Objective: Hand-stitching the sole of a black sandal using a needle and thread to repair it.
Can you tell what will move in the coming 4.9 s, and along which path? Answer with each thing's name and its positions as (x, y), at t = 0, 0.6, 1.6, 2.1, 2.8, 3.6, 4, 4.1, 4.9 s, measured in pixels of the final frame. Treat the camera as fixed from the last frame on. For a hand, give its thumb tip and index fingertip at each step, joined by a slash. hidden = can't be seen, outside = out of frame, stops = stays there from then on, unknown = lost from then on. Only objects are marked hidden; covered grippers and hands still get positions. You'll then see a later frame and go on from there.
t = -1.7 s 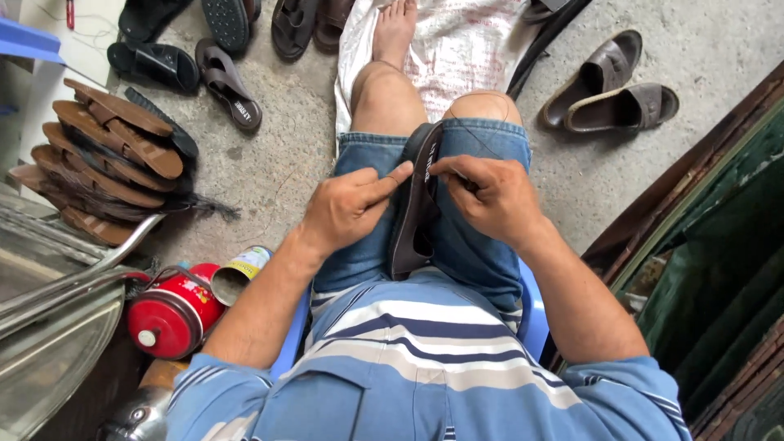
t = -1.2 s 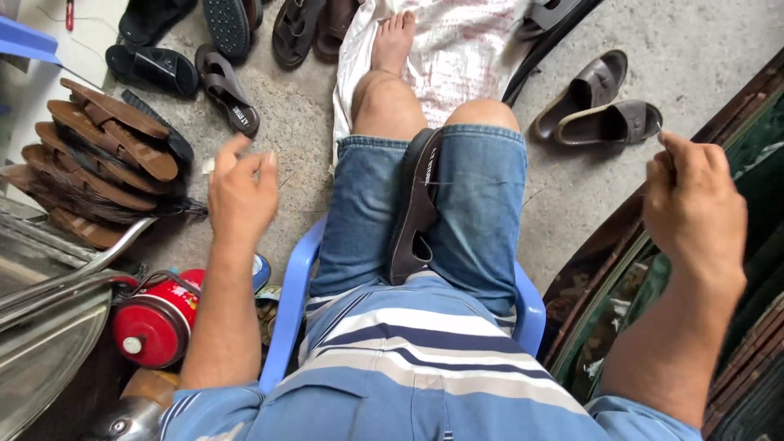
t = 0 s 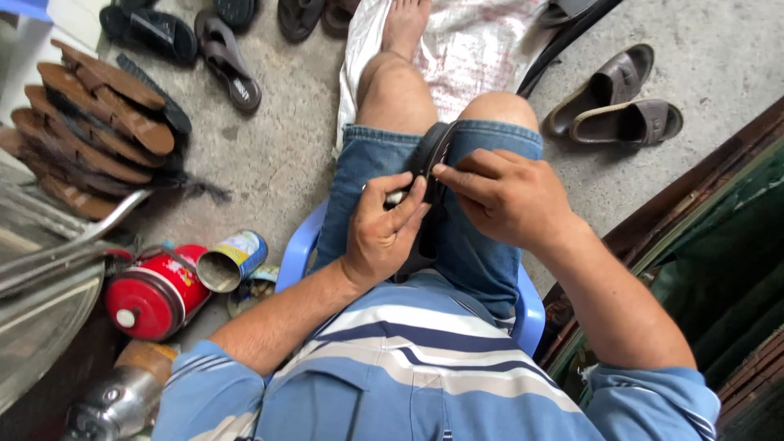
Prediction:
black sandal being stitched: (426, 196) (419, 203) (426, 213) (428, 215) (427, 204) (423, 201) stops
stitching needle (awl): (427, 172) (417, 170) (477, 181) hidden hidden (458, 156) (453, 171) (452, 170) (435, 172)
thin sewing thread: hidden hidden (466, 189) (457, 187) (494, 192) (411, 177) hidden hidden hidden
left hand: (425, 204)/(424, 177) (396, 198)/(402, 191) (448, 187)/(452, 176) (445, 179)/(450, 172) (431, 201)/(433, 193) (345, 222)/(367, 219) (389, 186)/(414, 166) (385, 184)/(410, 162) (416, 196)/(415, 166)
right hand: (463, 180)/(438, 170) (452, 185)/(428, 171) (515, 198)/(482, 171) (471, 198)/(461, 157) (467, 193)/(464, 180) (459, 158)/(446, 148) (449, 159)/(441, 151) (450, 170)/(444, 161) (473, 182)/(434, 163)

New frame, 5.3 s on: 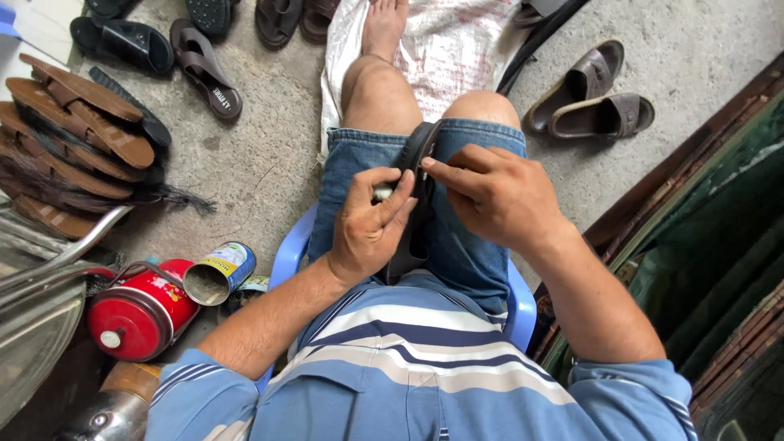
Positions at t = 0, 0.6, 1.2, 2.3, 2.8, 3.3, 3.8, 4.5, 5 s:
stitching needle (awl): (418, 170) (409, 166) hidden hidden hidden (441, 157) hidden hidden (411, 153)
thin sewing thread: hidden hidden hidden (423, 183) (464, 163) (405, 171) hidden hidden hidden
left hand: (411, 200)/(413, 173) (366, 194)/(373, 189) (393, 184)/(431, 156) (400, 193)/(409, 178) (370, 191)/(381, 170) (362, 201)/(379, 177) (320, 153)/(341, 158) (414, 190)/(413, 165) (415, 190)/(414, 162)
right hand: (456, 182)/(422, 164) (445, 186)/(423, 169) (466, 196)/(436, 170) (457, 184)/(453, 179) (762, 162)/(729, 120) (444, 162)/(440, 154) (455, 188)/(448, 153) (463, 178)/(428, 160) (440, 172)/(424, 158)

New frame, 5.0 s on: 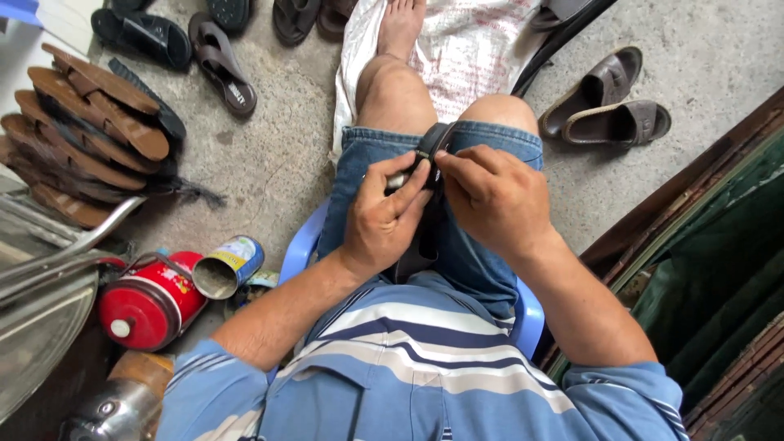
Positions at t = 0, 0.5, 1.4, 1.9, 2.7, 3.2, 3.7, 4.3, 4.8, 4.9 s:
black sandal being stitched: (429, 200) (421, 205) (427, 216) (429, 213) stops
stitching needle (awl): (424, 154) (424, 160) (484, 174) (473, 173) (458, 173) (457, 164) (451, 157) (441, 158) (434, 156) (433, 155)
thin sewing thread: hidden (416, 170) (467, 178) (437, 176) (432, 188) hidden hidden hidden hidden hidden
left hand: (427, 192)/(427, 164) (407, 184)/(412, 177) (449, 175)/(457, 167) (427, 192)/(433, 187) (386, 190)/(398, 184) (405, 179)/(422, 156) (329, 131)/(333, 116) (430, 187)/(431, 161) stops
right hand: (452, 174)/(437, 160) (456, 179)/(438, 164) (514, 200)/(493, 163) (447, 176)/(449, 170) (461, 176)/(456, 164) (454, 162)/(448, 153) (478, 179)/(456, 158) (480, 177)/(451, 155) (475, 178)/(449, 157) (473, 175)/(449, 158)

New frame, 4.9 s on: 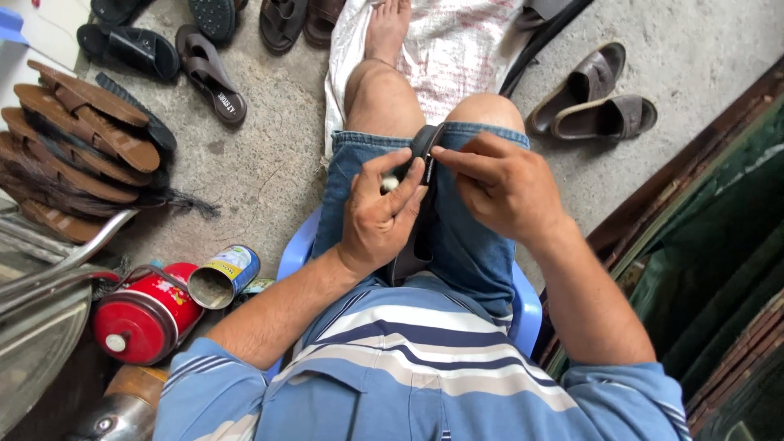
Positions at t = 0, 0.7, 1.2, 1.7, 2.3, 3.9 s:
left hand: (423, 187)/(424, 159) (377, 185)/(387, 177) (407, 174)/(434, 141) (428, 171)/(442, 136) (411, 168)/(415, 160) (400, 197)/(409, 184)
right hand: (461, 171)/(436, 155) (450, 170)/(429, 154) (445, 170)/(424, 149) (523, 179)/(494, 148) (451, 158)/(444, 175) unknown

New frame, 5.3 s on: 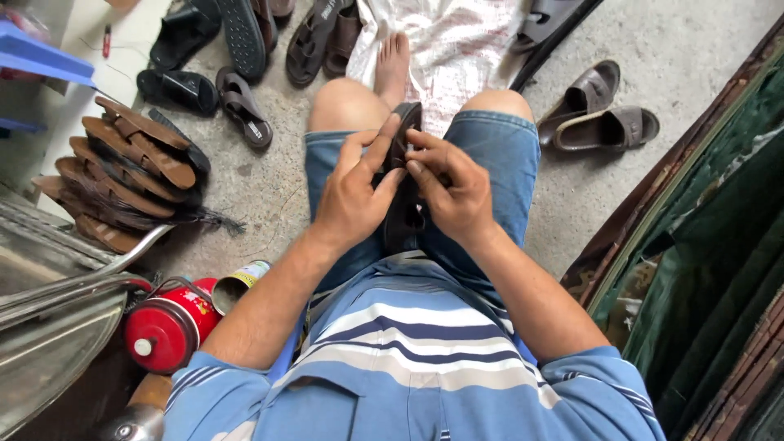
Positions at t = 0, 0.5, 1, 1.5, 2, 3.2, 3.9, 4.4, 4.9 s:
stitching needle (awl): hidden hidden (397, 169) hidden hidden hidden hidden hidden (406, 155)
thin sewing thread: (408, 157) (406, 189) (405, 185) (401, 177) (401, 177) (396, 177) (394, 178) (435, 165) (393, 175)
left hand: (399, 173)/(392, 120) (336, 184)/(342, 168) (383, 189)/(383, 143) (386, 171)/(386, 132) (396, 172)/(386, 126) (375, 175)/(391, 147) (382, 187)/(383, 181) (364, 190)/(366, 170) (316, 219)/(332, 205)
right hand: (411, 162)/(411, 153) (431, 213)/(429, 198) (429, 177)/(396, 165) (428, 171)/(393, 158) (420, 168)/(395, 153) (468, 174)/(428, 143) (405, 167)/(409, 164) (729, 122)/(704, 112) (416, 156)/(405, 150)

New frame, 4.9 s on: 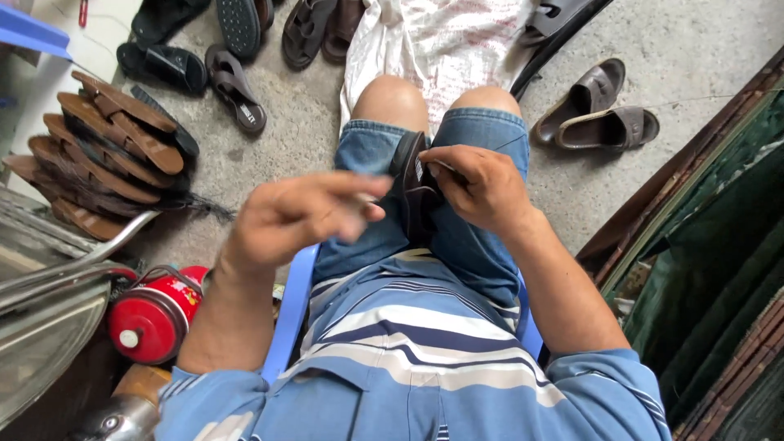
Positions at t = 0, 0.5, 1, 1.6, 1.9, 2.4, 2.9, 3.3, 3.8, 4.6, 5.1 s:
stitching needle (awl): (425, 164) (421, 166) (417, 167) (408, 164) (404, 162) (411, 169) hidden hidden hidden hidden (428, 163)
left hand: (342, 235)/(358, 220) (335, 153)/(356, 148) (402, 180)/(408, 139) (415, 190)/(415, 143) (408, 180)/(403, 140) (392, 185)/(398, 173) (380, 180)/(416, 154) (418, 173)/(421, 164) (399, 191)/(403, 185) (371, 185)/(382, 169) (379, 210)/(383, 158)
right hand: (434, 166)/(424, 159) (437, 188)/(425, 149) (439, 178)/(415, 160) (451, 185)/(421, 170) (434, 173)/(421, 165) (429, 178)/(416, 168) (489, 188)/(451, 157) (480, 185)/(450, 154) (423, 173)/(425, 171) (493, 159)/(482, 140) (432, 161)/(424, 155)

